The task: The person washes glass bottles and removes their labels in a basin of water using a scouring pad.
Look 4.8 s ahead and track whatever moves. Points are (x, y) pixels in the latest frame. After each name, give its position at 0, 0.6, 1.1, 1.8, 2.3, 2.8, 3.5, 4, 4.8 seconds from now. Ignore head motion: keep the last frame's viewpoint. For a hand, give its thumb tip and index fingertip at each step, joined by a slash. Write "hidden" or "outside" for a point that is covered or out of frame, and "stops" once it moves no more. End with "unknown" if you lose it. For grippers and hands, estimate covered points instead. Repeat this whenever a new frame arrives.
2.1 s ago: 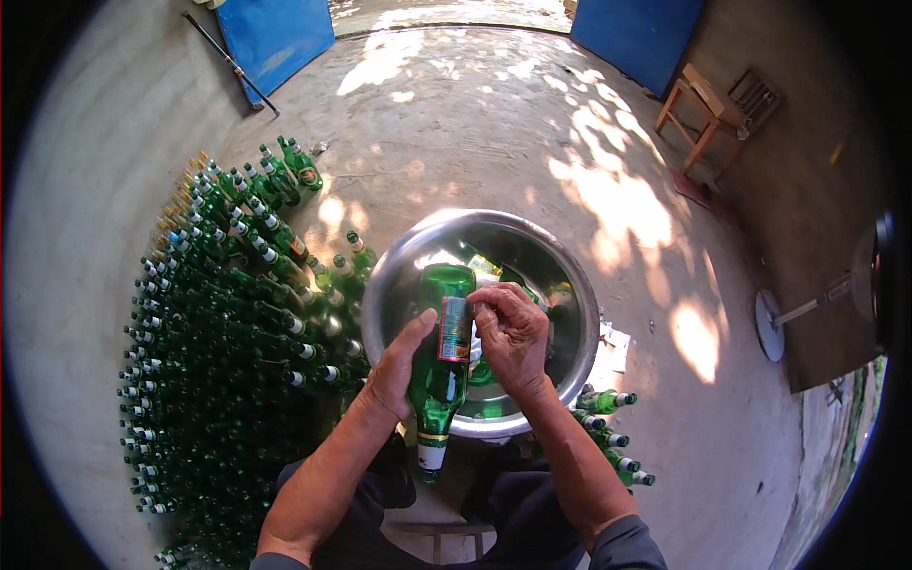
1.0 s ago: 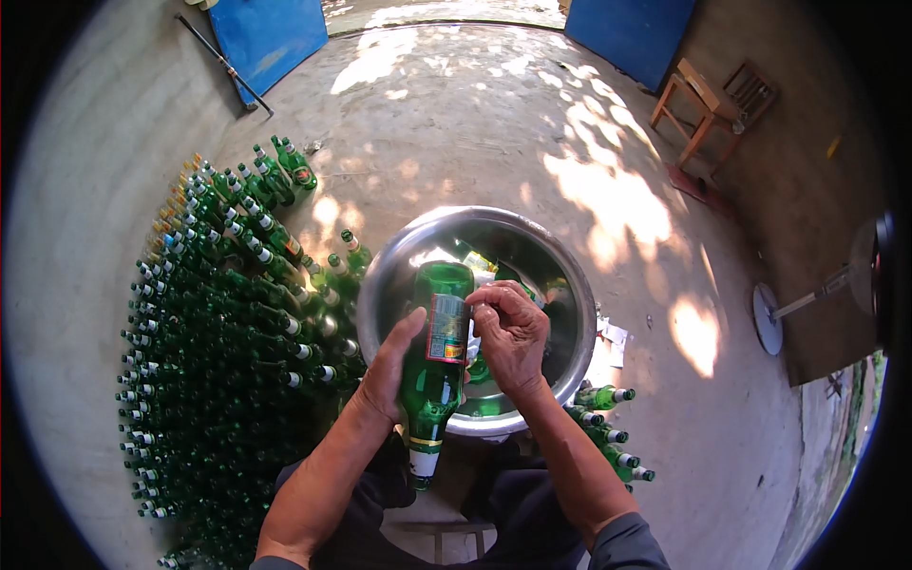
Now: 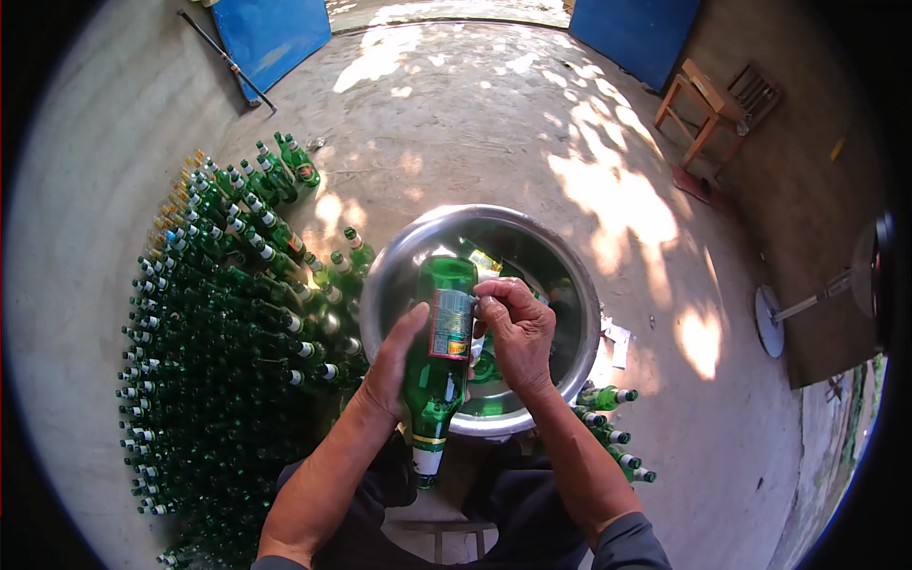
green glass bottle: (437, 362) (440, 362) (440, 361) (441, 361) (433, 356) (426, 352) (421, 346) (433, 345) (411, 330)
red-edged bottle label: (452, 323) (454, 325) (455, 324) (455, 325) (445, 327) (444, 321) (544, 282) (621, 305) hidden
left hand: (413, 300)/(464, 321) (423, 306)/(460, 314) (423, 304)/(458, 309) (421, 303)/(456, 318) (406, 294)/(455, 315) (395, 289)/(454, 308) (384, 283)/(441, 300) (404, 287)/(454, 300) (359, 281)/(418, 283)
right hand: (483, 302)/(476, 294) (477, 301)/(469, 297) (474, 302)/(473, 291) (472, 300)/(479, 302) (470, 305)/(480, 306) (473, 311)/(482, 311) (576, 274)/(573, 274) (629, 310)/(634, 308) (423, 370)/(432, 321)

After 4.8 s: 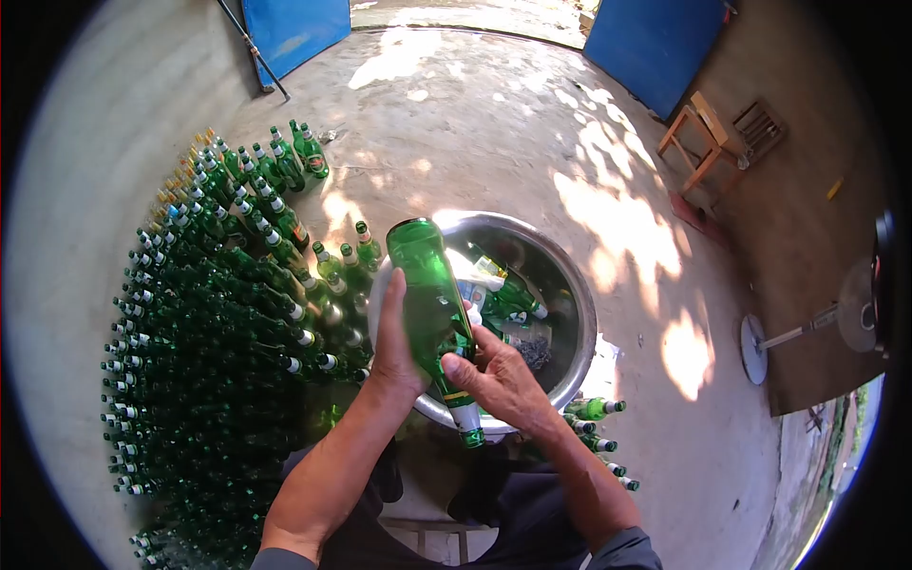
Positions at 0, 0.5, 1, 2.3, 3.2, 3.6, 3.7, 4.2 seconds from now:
green glass bottle: (435, 321) (430, 301) (399, 279) (403, 280) (376, 284) (400, 275) (420, 279) (485, 371)
left hand: (388, 270)/(443, 277) (410, 270)/(437, 271) (354, 245)/(397, 246) (356, 241)/(410, 245) (294, 244)/(369, 234) (289, 252)/(378, 223) (306, 253)/(401, 228) (432, 361)/(479, 337)
right hand: (449, 357)/(454, 314) (432, 356)/(474, 296) (439, 359)/(451, 314) (436, 366)/(453, 321) (456, 367)/(437, 337) (497, 307)/(488, 322) (519, 295)/(510, 314) (550, 288)/(548, 308)

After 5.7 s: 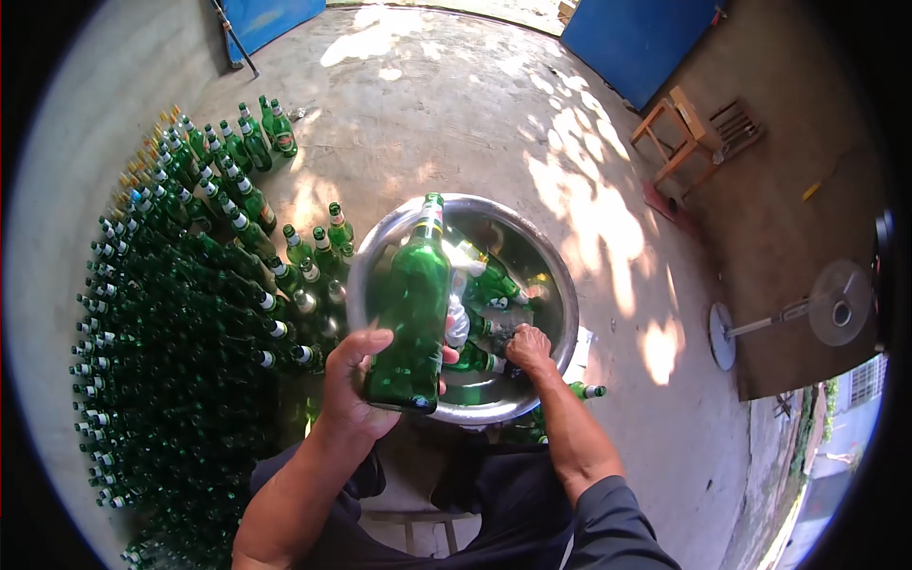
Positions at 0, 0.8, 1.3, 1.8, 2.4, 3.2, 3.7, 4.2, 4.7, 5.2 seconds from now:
green glass bottle: (413, 311) (462, 330) (461, 338) (459, 340) (458, 346) (450, 338) stops
steel wool scouring pad: (513, 346) (502, 314) (512, 313) (503, 315) (488, 323) (462, 351) (459, 356) (460, 336) (457, 368) (460, 361)
left hand: (381, 331)/(434, 304) (443, 338)/(473, 331) (445, 342)/(473, 337) (437, 340)/(471, 337) (437, 336)/(471, 345) (428, 335)/(457, 339) (426, 333)/(454, 335) (428, 333)/(457, 336) (425, 330)/(453, 332) (422, 330)/(450, 329)
right hand: (513, 339)/(516, 338) (506, 300)/(500, 301) (509, 301)/(504, 295) (498, 307)/(494, 304) (478, 323)/(472, 306) (458, 358)/(452, 343) (459, 364)/(453, 349) (460, 341)/(453, 328) (456, 373)/(451, 357) (459, 367)/(456, 349)

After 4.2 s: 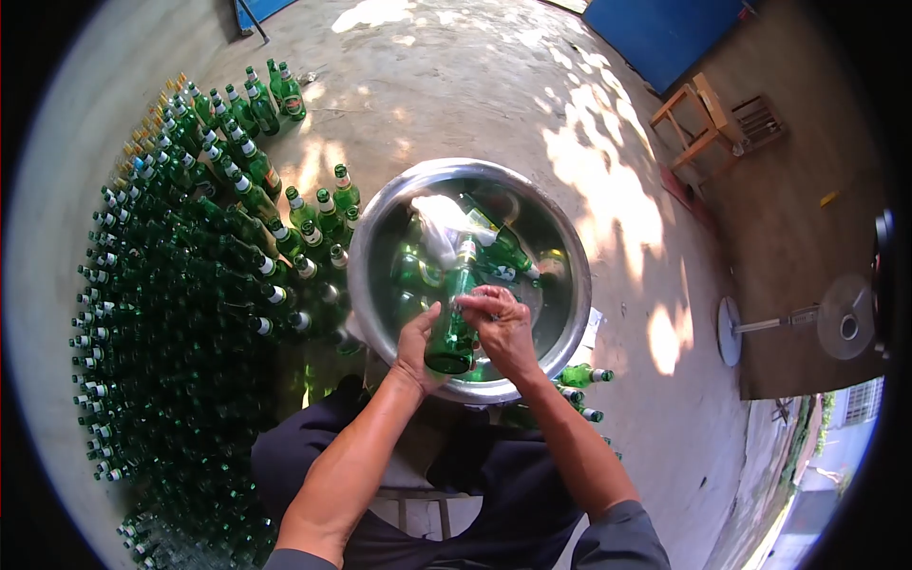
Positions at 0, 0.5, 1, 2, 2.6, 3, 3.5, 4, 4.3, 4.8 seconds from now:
steel wool scouring pad: (466, 309) (460, 343) (464, 335) (473, 295) (468, 300) (484, 296) (501, 291) (514, 287) (504, 287) (462, 318)
left hand: (433, 303)/(463, 309) (429, 301)/(459, 304) (427, 300)/(456, 301) (434, 297)/(463, 306) (438, 297)/(460, 303) (444, 299)/(463, 307) (451, 304)/(467, 309) (436, 298)/(469, 309) stops
right hand: (466, 314)/(459, 300) (460, 348)/(455, 332) (463, 342)/(461, 323) (472, 298)/(469, 284) (466, 305)/(461, 291) (470, 267)/(466, 258) (470, 268)/(466, 257) (515, 290)/(522, 276) (493, 281)/(493, 272) (468, 321)/(457, 301)

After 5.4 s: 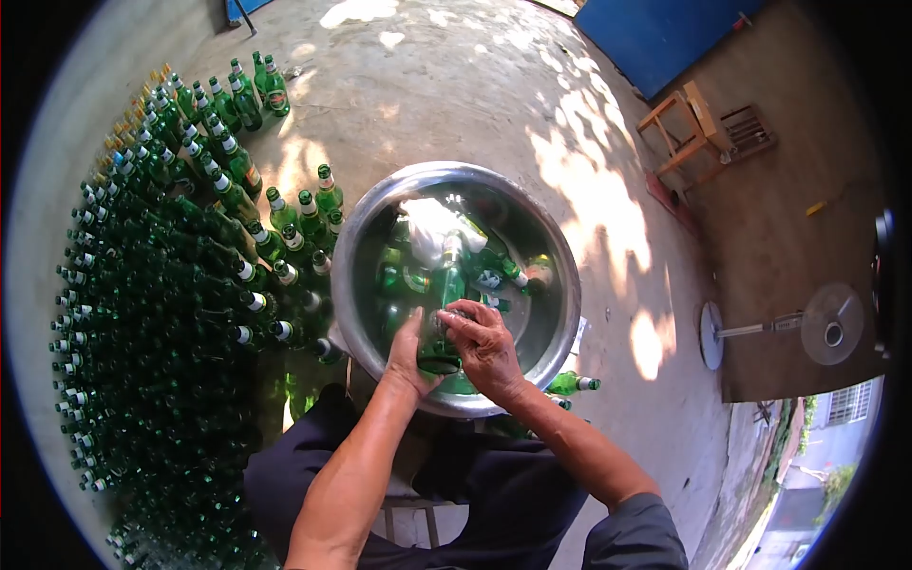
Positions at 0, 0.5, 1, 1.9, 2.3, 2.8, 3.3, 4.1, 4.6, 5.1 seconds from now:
green glass bottle: (445, 306) (446, 306) (444, 313) (440, 307) (438, 299) (452, 302) (490, 332) (487, 330) (481, 314) (487, 336)
steel wool scouring pad: (447, 325) (445, 333) (452, 296) (502, 309) (455, 305) (478, 284) (499, 293) (526, 304) (516, 301) (507, 299)
left hand: (416, 307)/(447, 308) (417, 306)/(449, 311) (418, 303)/(453, 310) (410, 302)/(453, 311) (406, 305)/(441, 303) (430, 306)/(455, 309) (499, 367)/(465, 317) (500, 372)/(475, 337) (501, 360)/(482, 325) (500, 370)/(478, 339)
right hand: (454, 328)/(442, 309) (450, 340)/(437, 326) (457, 311)/(448, 293) (499, 317)/(505, 301) (453, 324)/(450, 296) (473, 296)/(475, 276) (496, 288)/(493, 296) (537, 287)/(521, 290) (476, 338)/(466, 324) (508, 301)/(505, 290)

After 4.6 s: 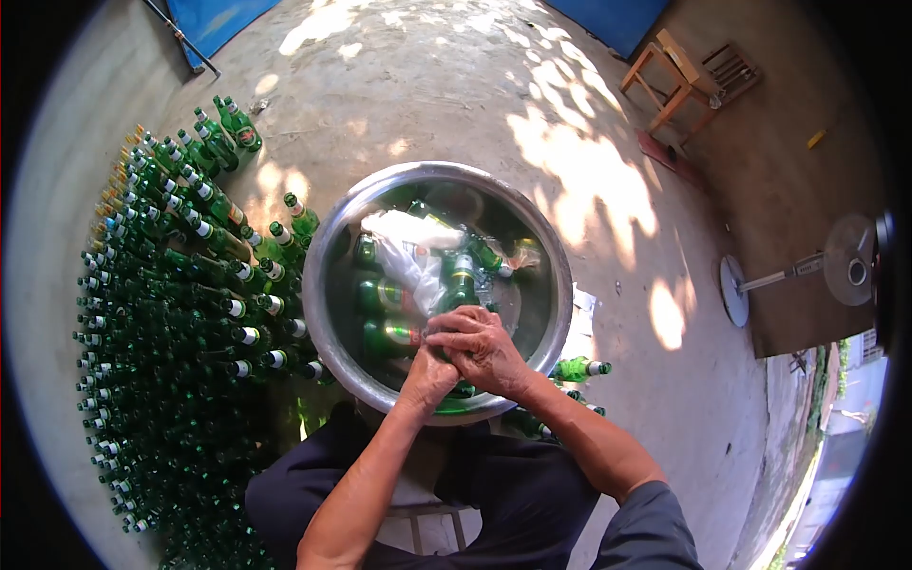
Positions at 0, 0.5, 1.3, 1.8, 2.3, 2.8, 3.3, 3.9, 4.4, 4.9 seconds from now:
green glass bottle: (456, 316) (465, 339) (447, 374) (443, 365) (443, 360) stops
steel wool scouring pad: (502, 295) (491, 294) (489, 313) (474, 316) (451, 300) (472, 306) (469, 307) (462, 303) (454, 291) (465, 301)
left hand: (481, 363)/(462, 327) (480, 373)/(459, 342) (455, 395)/(453, 383) (457, 390)/(448, 370) (457, 383)/(448, 370) (461, 390)/(451, 377) (458, 385)/(451, 376) (457, 386)/(451, 376) (458, 386)/(453, 375) (456, 382)/(449, 355)
right hand: (452, 343)/(438, 330) (491, 296)/(489, 285) (484, 312)/(492, 309) (463, 314)/(462, 312) (445, 301)/(450, 300) (457, 306)/(465, 296) (457, 314)/(460, 303) (455, 311)/(463, 301) (447, 291)/(454, 284) (453, 305)/(459, 305)

